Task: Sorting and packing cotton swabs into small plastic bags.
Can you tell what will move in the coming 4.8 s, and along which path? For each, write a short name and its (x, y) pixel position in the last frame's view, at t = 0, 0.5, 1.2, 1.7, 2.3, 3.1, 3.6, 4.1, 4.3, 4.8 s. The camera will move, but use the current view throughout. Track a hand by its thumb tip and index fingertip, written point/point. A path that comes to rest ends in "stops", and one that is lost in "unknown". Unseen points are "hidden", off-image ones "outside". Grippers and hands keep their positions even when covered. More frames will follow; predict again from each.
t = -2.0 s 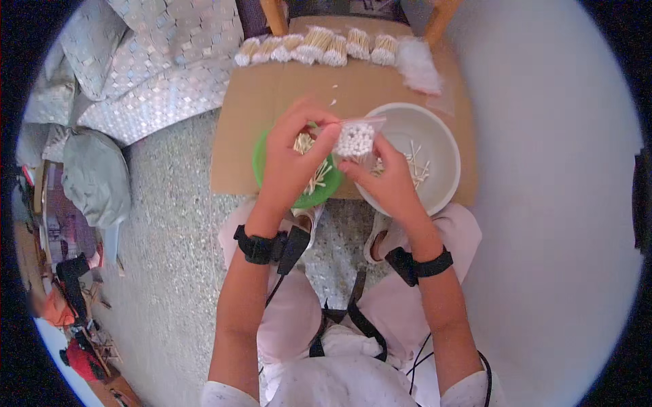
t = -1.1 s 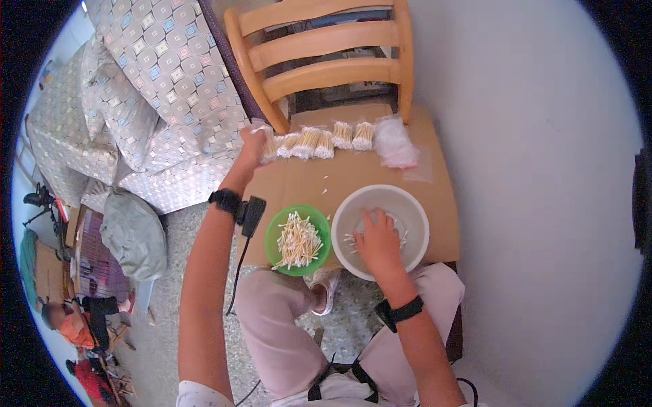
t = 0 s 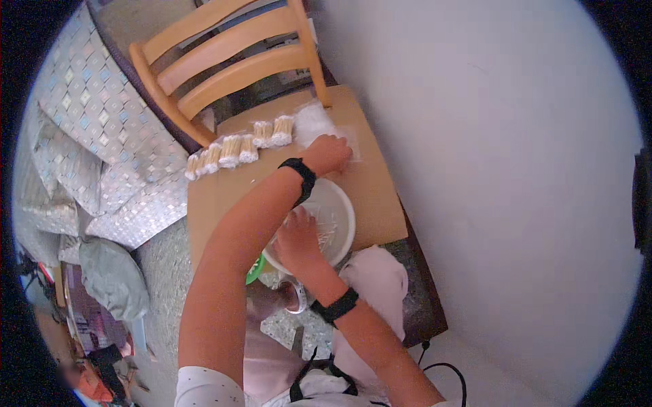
clear plastic zip bag: (349, 144) (317, 134) (255, 230) (271, 207) (270, 200) (259, 206) (236, 203) (244, 206) (244, 203) (263, 206)
left hand: (344, 163)/(345, 156) (307, 131)/(310, 121) (239, 216)/(244, 211) (248, 223)/(251, 216) (246, 207)/(251, 204) (255, 205)/(258, 200) (262, 212)/(266, 207) (263, 211)/(267, 208) (264, 210)/(266, 207) (255, 207)/(255, 206)
right hand: (277, 232)/(281, 213) (272, 223)/(282, 197) (271, 221)/(269, 203) (293, 205)/(294, 196) (302, 192)/(303, 187) (277, 216)/(280, 209) (273, 211)/(276, 206) (275, 210)/(279, 204) (277, 209)/(279, 205) (286, 203)/(289, 200)

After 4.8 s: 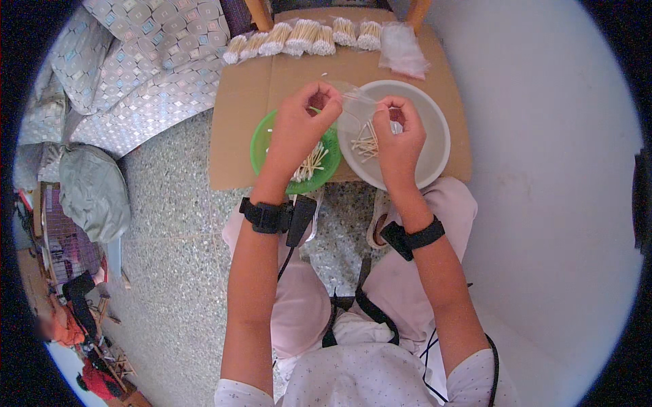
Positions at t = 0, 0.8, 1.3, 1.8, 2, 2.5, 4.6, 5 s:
clear plastic zip bag: (354, 103) (359, 93) (334, 82) (359, 72) (356, 72) (346, 78) (337, 78) (386, 70)
left hand: (339, 102)/(334, 102) (354, 117)/(348, 111) (360, 114)/(352, 105) (368, 126)/(362, 113) (371, 128)/(365, 113) (316, 67)/(306, 53) (378, 123)/(378, 107) (387, 122)/(387, 104)
right hand: (376, 109)/(380, 107) (378, 114)/(391, 96) (362, 115)/(359, 98) (385, 111)/(378, 84) (383, 113)/(378, 78) (380, 109)/(359, 88) (391, 111)/(365, 99) (413, 100)/(398, 78)

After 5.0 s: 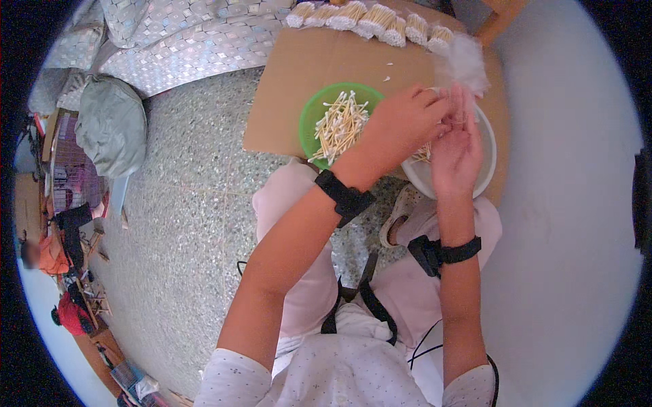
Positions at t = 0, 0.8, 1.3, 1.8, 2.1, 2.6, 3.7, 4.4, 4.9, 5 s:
clear plastic zip bag: (454, 79) (436, 76) (418, 76) (404, 85) (429, 73) (428, 78) (388, 70) (402, 83) (387, 96) (393, 107)
left hand: (443, 129)/(447, 112) (446, 135)/(447, 118) (441, 121)/(437, 107) (435, 127)/(431, 109) (447, 140)/(444, 121) (412, 66)/(397, 50) (350, 35)/(357, 37) (402, 75)/(390, 43) (405, 150)/(423, 99) (399, 153)/(417, 99)
right hand: (473, 116)/(462, 90) (467, 120)/(447, 93) (447, 118)/(434, 92) (431, 112)/(419, 101) (449, 121)/(439, 83) (477, 125)/(445, 80) (428, 114)/(417, 94) (431, 110)/(426, 105) (433, 115)/(417, 112) (437, 114)/(418, 109)

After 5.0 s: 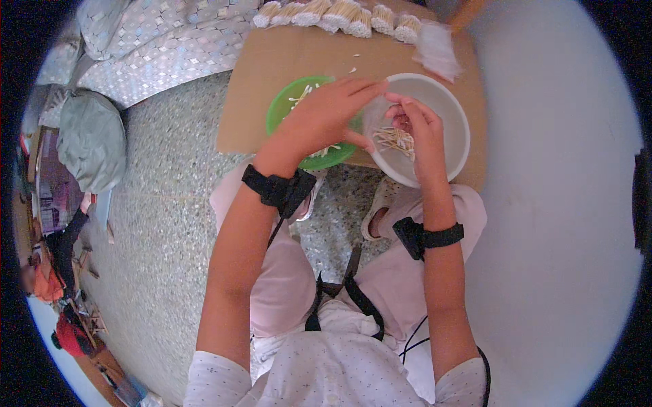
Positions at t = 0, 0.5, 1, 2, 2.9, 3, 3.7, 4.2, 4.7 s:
clear plastic zip bag: (362, 97) (347, 93) (360, 95) (366, 102) (362, 106) (364, 104) (364, 90) (357, 95) (361, 99)
left hand: (371, 142)/(384, 87) (365, 109)/(359, 83) (369, 118)/(370, 64) (371, 104)/(377, 84) (375, 123)/(378, 102) (377, 121)/(380, 104) (389, 115)/(391, 105) (375, 104)/(373, 97) (364, 127)/(377, 73)
right hand: (406, 100)/(388, 97) (389, 146)/(403, 103) (393, 135)/(392, 118) (401, 152)/(398, 142) (379, 119)/(382, 113) (386, 115)/(388, 106) (407, 104)/(403, 98) (411, 102)/(406, 94) (408, 99)/(413, 97)

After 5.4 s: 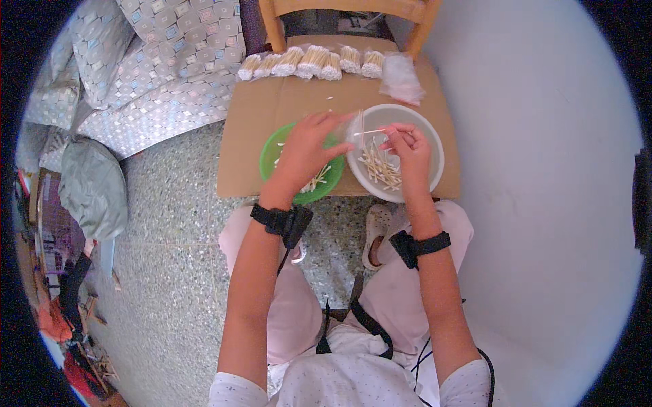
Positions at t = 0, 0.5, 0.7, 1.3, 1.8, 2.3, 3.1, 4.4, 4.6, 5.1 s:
clear plastic zip bag: (345, 131) (354, 134) (355, 128) (357, 112) (356, 143) (356, 144) (357, 134) (346, 159) stops
slim filled bag of cotton swabs: (267, 65) (267, 65) (267, 65) (267, 65) (267, 65) (267, 65) (267, 65) (263, 73) (251, 74) (254, 83)
wooden cotton swab: (371, 131) (358, 136) (358, 135) (355, 132) hidden hidden hidden (324, 157) stops
left hand: (350, 150)/(348, 117) (360, 150)/(358, 119) (365, 144)/(357, 92) (324, 102)/(319, 94) (364, 162)/(365, 127) (363, 164)/(364, 127) (366, 144)/(364, 119) (254, 78)/(252, 79) (242, 72)/(243, 75) (242, 71)/(245, 81)
right hand: (388, 132)/(390, 130) (369, 144)/(365, 138) (370, 146)/(368, 139) (388, 135)/(387, 127) (373, 145)/(367, 142) (375, 175)/(379, 137) (381, 149)/(380, 140) (389, 172)/(387, 156) (388, 172)/(386, 155) (379, 183)/(377, 158)

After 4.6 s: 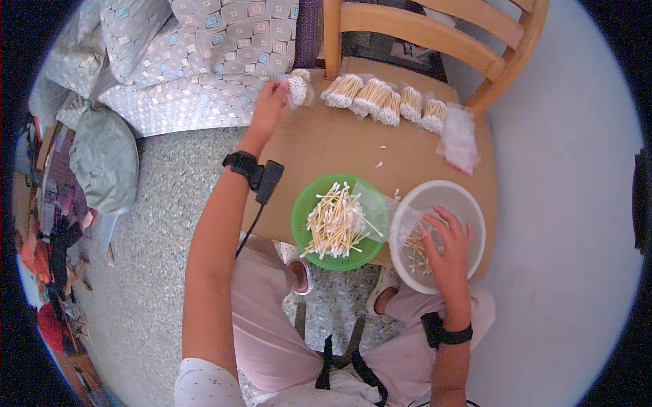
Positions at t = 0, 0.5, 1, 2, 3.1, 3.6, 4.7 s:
clear plastic zip bag: (382, 215) (381, 220) (376, 222) (383, 212) (404, 218) (400, 223) (381, 188)
slim filled bag of cotton swabs: (297, 91) (298, 100) (305, 86) (318, 93) stops
wooden cotton swab: hidden hidden hidden (403, 219) (440, 218) (435, 222) hidden
left hand: (287, 85)/(287, 88) (287, 82)/(288, 93) (308, 93)/(303, 77) (387, 243)/(392, 227) (414, 228)/(414, 218) (410, 222)/(409, 212) (400, 251)/(427, 206)
right hand: (423, 239)/(426, 220) (412, 249)/(417, 222) (410, 245)/(415, 220) (405, 230)/(405, 219) (438, 220)/(434, 218) (436, 227)/(433, 220) (404, 232)/(401, 222)

